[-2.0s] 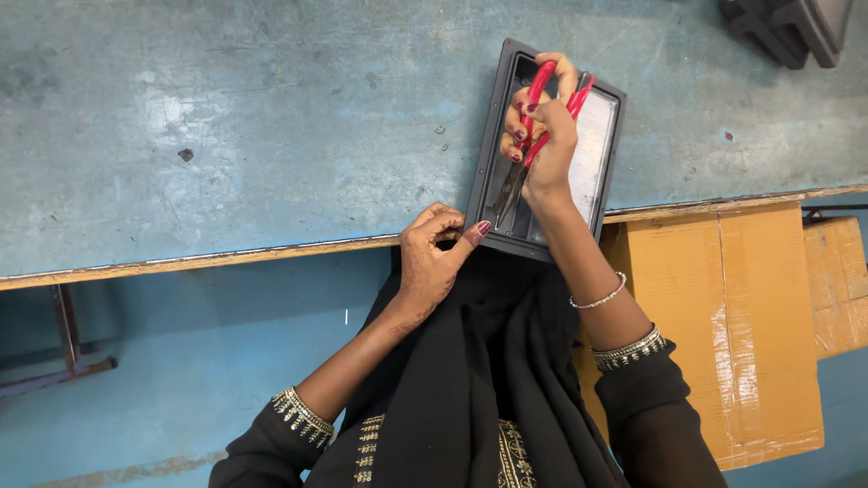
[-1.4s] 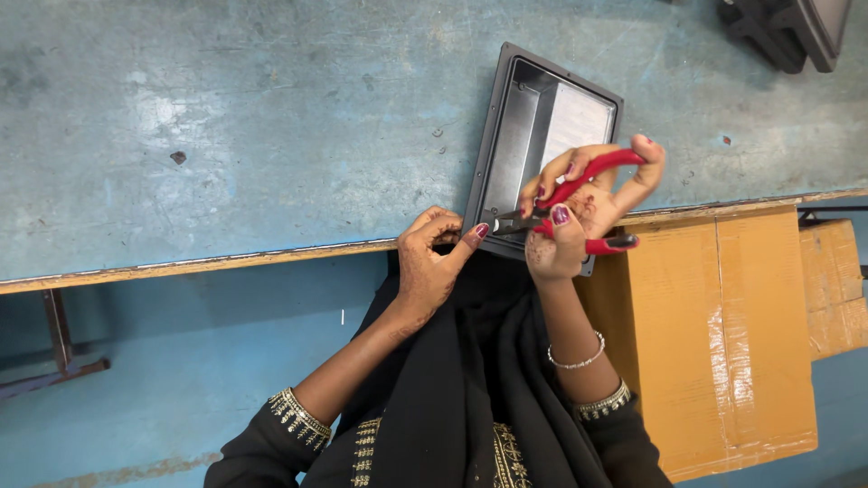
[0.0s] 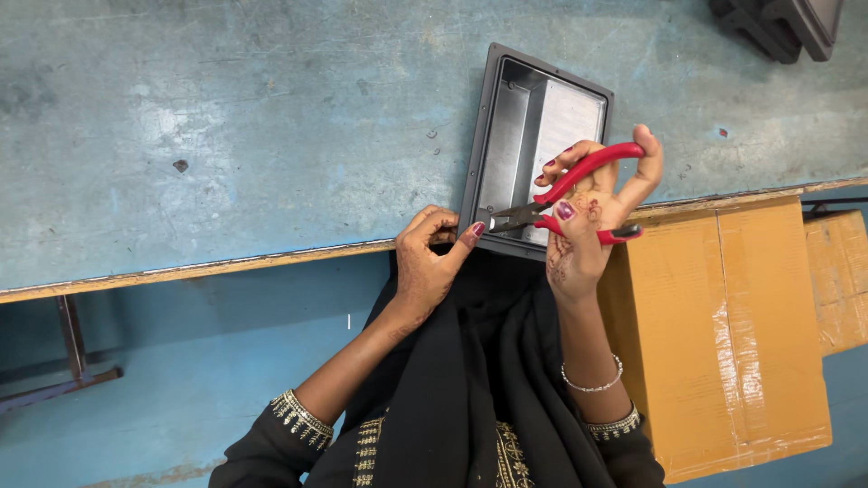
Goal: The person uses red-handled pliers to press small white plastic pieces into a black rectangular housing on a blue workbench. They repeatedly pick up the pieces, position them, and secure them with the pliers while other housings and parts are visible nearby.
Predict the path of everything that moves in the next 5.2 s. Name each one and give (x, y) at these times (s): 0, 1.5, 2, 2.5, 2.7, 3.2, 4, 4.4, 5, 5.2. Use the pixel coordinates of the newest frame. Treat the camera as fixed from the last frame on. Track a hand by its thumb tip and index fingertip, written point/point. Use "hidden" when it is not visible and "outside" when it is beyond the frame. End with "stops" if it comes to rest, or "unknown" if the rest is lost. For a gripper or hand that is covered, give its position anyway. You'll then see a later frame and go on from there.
red-handled pliers: (559, 203) (529, 141) (573, 155) (603, 190) (604, 195) (566, 191) (565, 188) (564, 192) (572, 198) (564, 213)
black rectangular housing: (536, 156) (548, 161) (545, 164) (553, 166) (554, 169) (586, 147) (586, 147) (586, 147) (586, 147) (561, 147)
left hand: (479, 228)/(464, 233) (483, 248)/(462, 236) (479, 236)/(466, 220) (479, 239)/(469, 216) (467, 218)/(463, 197) (549, 194)/(547, 169) (556, 169)/(554, 171) (558, 176)/(555, 175) (545, 190)/(539, 157) (498, 224)/(467, 186)
right hand: (560, 202)/(639, 137) (539, 97)/(540, 64) (586, 129)/(608, 92) (663, 148)/(658, 119) (679, 170)/(660, 109) (578, 210)/(593, 96) (613, 225)/(595, 127) (599, 225)/(602, 125) (566, 205)/(597, 143) (586, 219)/(615, 172)

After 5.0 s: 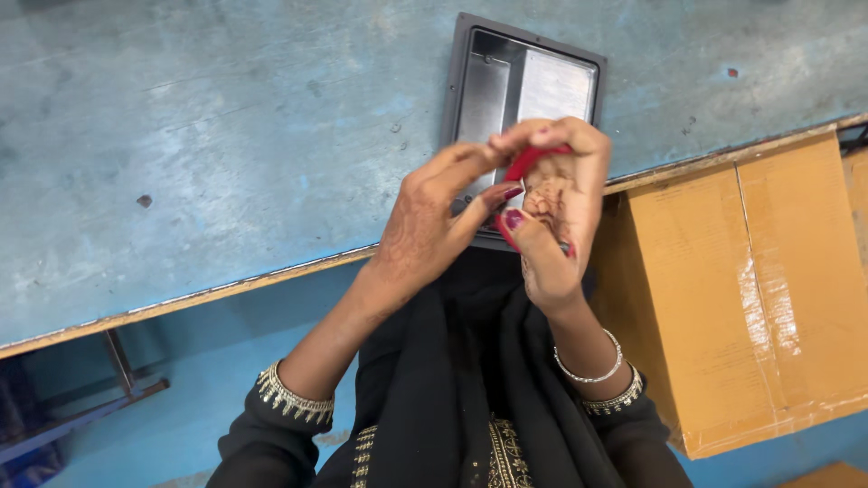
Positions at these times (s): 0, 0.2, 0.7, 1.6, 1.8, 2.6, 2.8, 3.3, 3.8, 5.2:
red-handled pliers: (518, 203) (517, 219) (502, 216) (514, 145) (514, 181) (515, 165) (514, 143) (513, 163) (518, 172) (509, 214)
black rectangular housing: (521, 136) (509, 142) (508, 142) (512, 161) (508, 162) (515, 159) (517, 160) (516, 165) (518, 154) (516, 148)
left hand: (501, 188)/(494, 151) (463, 225)/(428, 187) (455, 228)/(440, 226) (452, 233)/(443, 230) (451, 232)/(441, 231) (452, 234)/(442, 235) (452, 234)/(443, 234) (453, 233)/(441, 233) (454, 230)/(441, 233) (451, 225)/(438, 228)
right hand: (511, 213)/(542, 137) (537, 225)/(570, 166) (523, 216)/(562, 172) (554, 73)/(542, 46) (551, 162)/(560, 104) (561, 117)/(561, 70) (548, 78)/(539, 56) (544, 116)/(540, 70) (556, 140)/(571, 89) (531, 217)/(543, 198)

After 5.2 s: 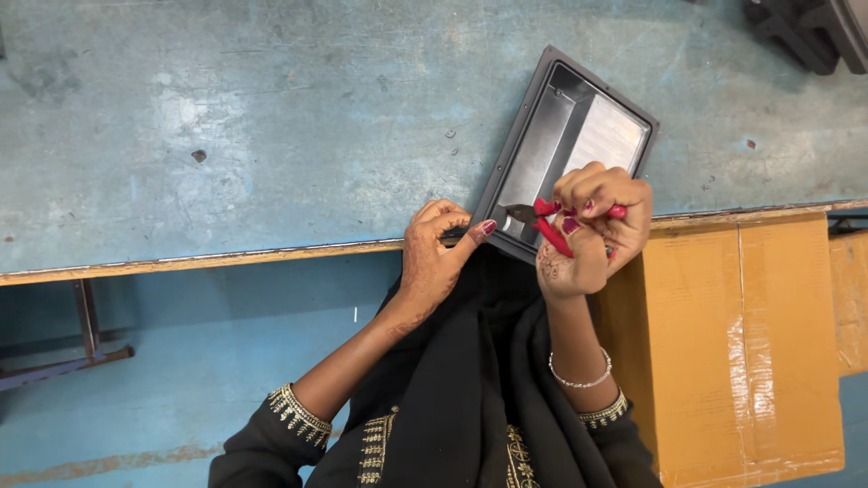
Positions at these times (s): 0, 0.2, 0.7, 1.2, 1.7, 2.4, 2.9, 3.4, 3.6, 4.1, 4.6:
red-handled pliers: (556, 221) (573, 211) (650, 207) (729, 227) (674, 142) (688, 156) stops
black rectangular housing: (566, 163) (564, 167) (568, 177) (559, 177) (579, 123) (537, 101) (547, 110) stops
left hand: (491, 227)/(475, 229) (492, 228)/(475, 227) (495, 224)/(475, 207) (532, 147)/(511, 121) (503, 126)/(503, 69) (487, 75)/(479, 52) (462, 174)/(439, 164) (472, 182)/(444, 170) (472, 175)/(446, 173) (470, 180)/(449, 192) (471, 176)/(455, 181)
right hand: (579, 225)/(596, 207) (618, 202)/(634, 186) (759, 221)/(765, 217) (790, 254)/(805, 256) (690, 176)/(696, 157) (483, 174)/(482, 152) (493, 168)/(488, 157) (489, 169)/(486, 164) (490, 169)/(485, 165) (491, 176)/(494, 170) (490, 163)/(482, 161)

